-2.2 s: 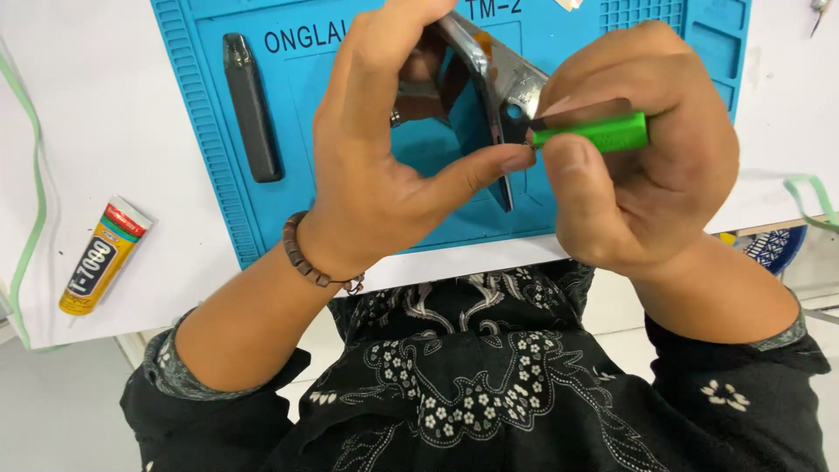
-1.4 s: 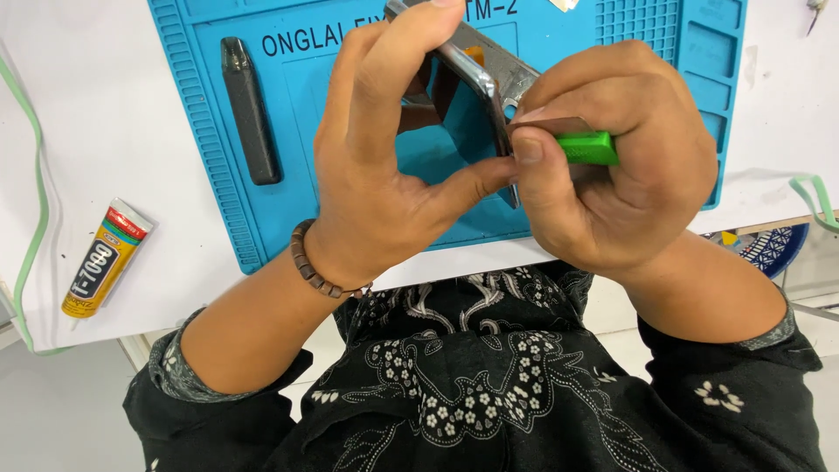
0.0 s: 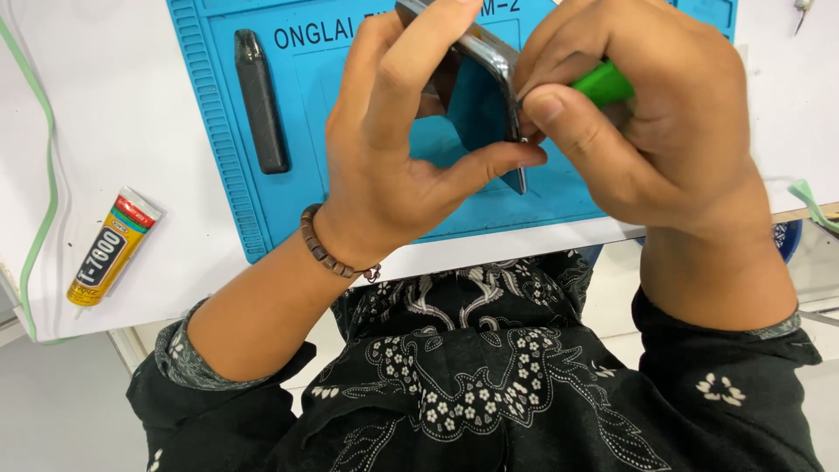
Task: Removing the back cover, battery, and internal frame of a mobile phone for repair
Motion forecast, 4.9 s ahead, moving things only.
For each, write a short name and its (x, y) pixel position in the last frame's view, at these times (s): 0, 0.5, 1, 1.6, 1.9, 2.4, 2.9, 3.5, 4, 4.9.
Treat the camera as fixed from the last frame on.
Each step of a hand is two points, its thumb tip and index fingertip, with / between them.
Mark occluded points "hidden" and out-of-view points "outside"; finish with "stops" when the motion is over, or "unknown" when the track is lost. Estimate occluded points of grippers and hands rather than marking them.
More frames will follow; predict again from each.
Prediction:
green-handled metal pry tool: (596, 85) (591, 76) (595, 92) (587, 123) (583, 129) (559, 162) (568, 138) (596, 70) (590, 61) (583, 56)
left hand: (539, 159)/(466, 13) (538, 167)/(468, 19) (537, 157)/(462, 18) (539, 153)/(464, 20) (541, 148)/(466, 23) (525, 128)/(471, 36) (535, 127)/(466, 27) (544, 157)/(478, 21) (540, 160)/(480, 19) (537, 160)/(488, 26)
right hand: (535, 82)/(547, 95) (537, 81)/(552, 95) (548, 81)/(550, 88) (551, 100)/(548, 100) (547, 104)/(547, 105) (532, 129)/(551, 124) (539, 91)/(550, 106) (546, 79)/(551, 100) (545, 85)/(541, 111) (542, 93)/(550, 125)

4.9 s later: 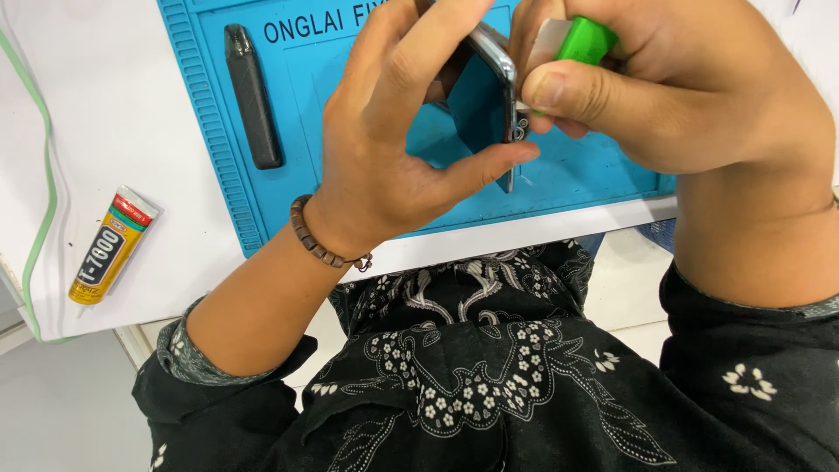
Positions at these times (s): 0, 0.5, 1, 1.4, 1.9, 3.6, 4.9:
black smartphone body: (482, 79) (458, 75) (436, 48) outside outside outside outside
green-handled metal pry tool: (577, 43) (639, 11) outside outside stops
orange flex cable with fingerprint sensor: hidden (490, 26) outside hidden hidden hidden outside
left hand: (531, 150)/(476, 13) (480, 110)/outside (412, 89)/outside outside outside outside outside

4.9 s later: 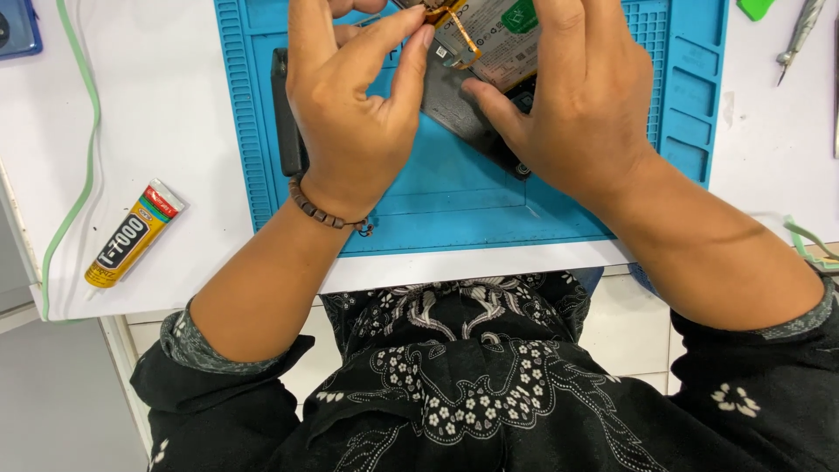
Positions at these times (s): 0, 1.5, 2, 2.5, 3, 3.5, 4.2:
black smartphone body: (498, 37) hidden hidden (528, 34) (501, 78) (501, 45) (527, 65)
orange flex cable with fingerprint sensor: (452, 26) (365, 18) (346, 0) stops
left hand: (420, 22)/(422, 7) outside/(288, 7) outside/(278, 15) unknown

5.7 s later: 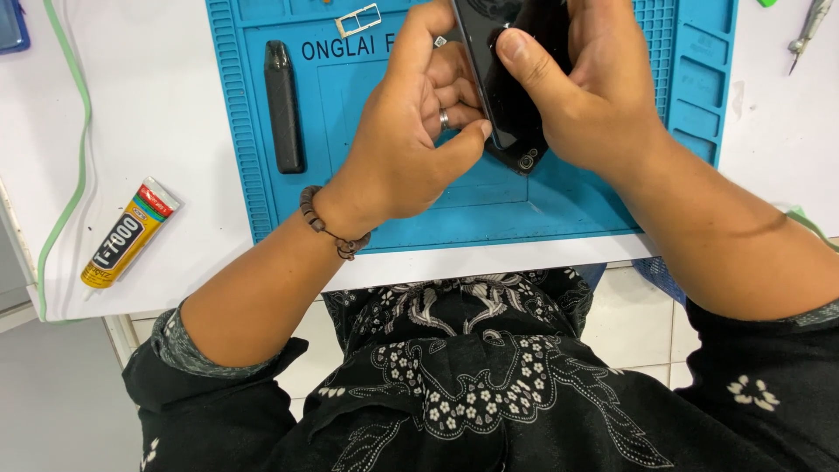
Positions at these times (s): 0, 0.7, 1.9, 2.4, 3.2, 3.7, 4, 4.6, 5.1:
black smartphone body: (514, 63) (509, 63) (514, 64) (516, 65) (516, 66) (530, 66) (501, 80) (491, 81) (474, 78)
left hand: (488, 120)/(485, 26) (479, 116)/(486, 32) (482, 117)/(486, 30) (473, 114)/(484, 23) (473, 117)/(494, 90) (492, 116)/(490, 76) (496, 115)/(512, 135) (494, 129)/(507, 154) (488, 136)/(501, 158)
right hand: (509, 33)/outside (513, 34)/outside (522, 28)/outside (527, 26)/outside (528, 24)/outside (535, 10)/(526, 9) (497, 52)/(473, 48) (484, 62)/(451, 57) (475, 73)/(457, 72)

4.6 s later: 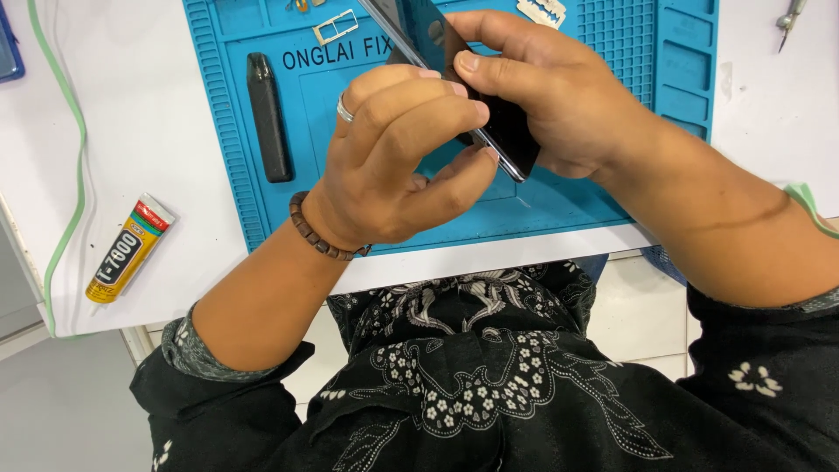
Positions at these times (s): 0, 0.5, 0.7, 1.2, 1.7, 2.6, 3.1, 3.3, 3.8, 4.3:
black smartphone body: (465, 79) (448, 77) (450, 81) (457, 94) (464, 66) (459, 50) (455, 47) (452, 48) (461, 56) (471, 84)
left hand: (470, 126)/(484, 150) (463, 133)/(478, 155) (468, 143)/(477, 154) (436, 110)/(407, 90) (418, 87)/(360, 25) (391, 63)/(394, 2) (393, 56)/(395, 0) (379, 53)/(394, 10) (359, 61)/(396, 58) (377, 83)/(418, 21)
right hand: (457, 59)/(428, 57) (451, 71)/(435, 71) (449, 74)/(416, 60) (457, 81)/(414, 46) (461, 86)/(433, 3) (452, 89)/outside (449, 87)/outside (446, 91)/outside (444, 112)/outside unknown

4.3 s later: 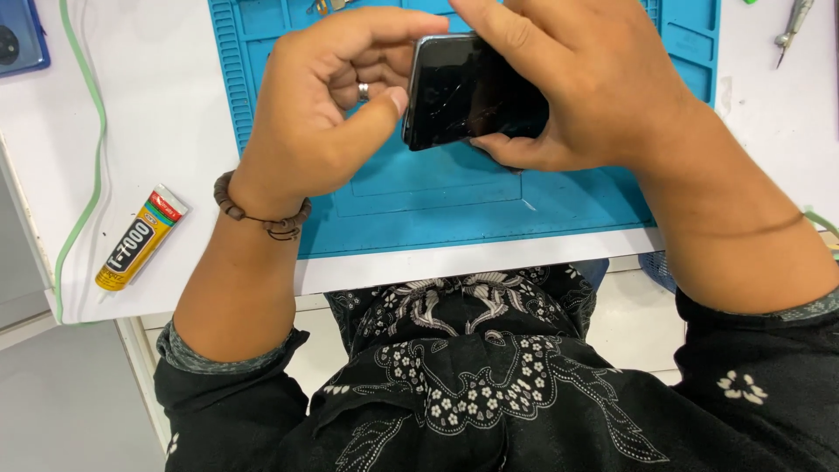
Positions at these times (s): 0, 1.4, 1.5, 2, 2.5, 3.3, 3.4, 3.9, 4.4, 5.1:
black smartphone body: (485, 89) outside outside (507, 25) (480, 46) (460, 53) (456, 53) (452, 52) (456, 49) (451, 32)
left hand: (396, 86)/(438, 29) (369, 47)/outside (374, 56)/outside (437, 112)/(474, 53) (446, 125)/(471, 31) (415, 86)/(413, 30) (412, 79)/(410, 16) (400, 63)/(403, 36) (409, 55)/(417, 29) (389, 54)/(399, 6)

